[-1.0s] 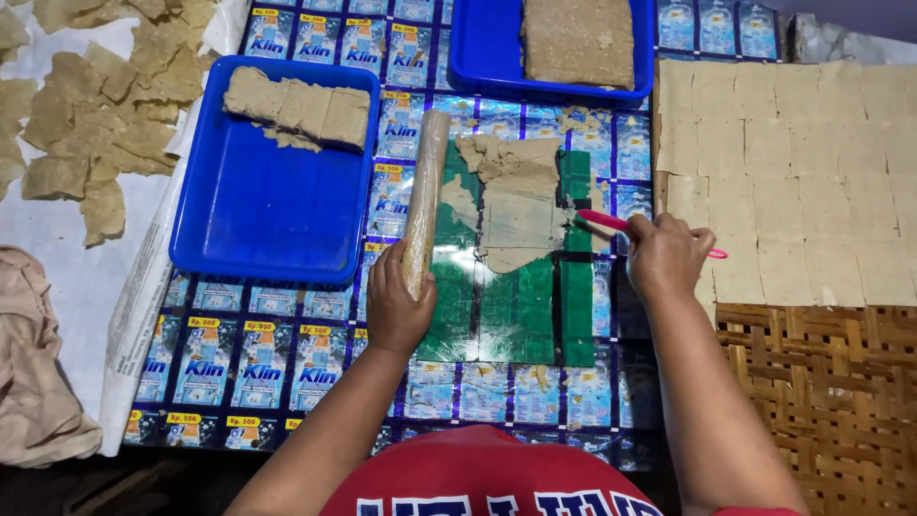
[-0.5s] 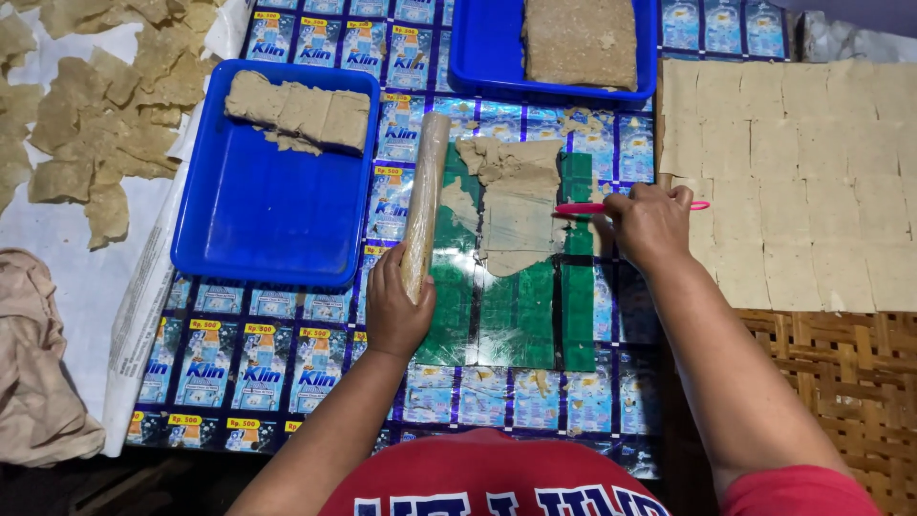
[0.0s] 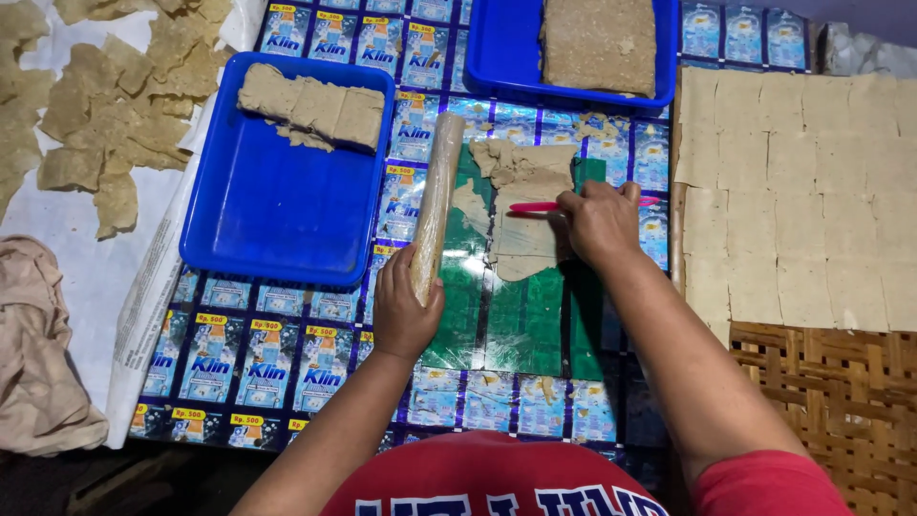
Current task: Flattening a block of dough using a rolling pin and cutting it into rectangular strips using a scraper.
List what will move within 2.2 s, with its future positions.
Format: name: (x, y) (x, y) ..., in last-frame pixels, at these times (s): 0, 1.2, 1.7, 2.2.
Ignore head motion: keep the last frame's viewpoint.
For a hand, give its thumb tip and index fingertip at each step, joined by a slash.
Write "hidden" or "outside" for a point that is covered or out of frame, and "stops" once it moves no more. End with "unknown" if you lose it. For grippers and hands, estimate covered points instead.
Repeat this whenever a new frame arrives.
pink plastic scraper: (565, 205) (549, 251) (520, 287) (588, 297)
small dough offcut: (523, 267) (523, 267) (509, 285) (515, 282)
right hand: (554, 217)/(561, 207) (547, 261)/(551, 255) (529, 310)/(528, 300) (593, 306)/(579, 284)

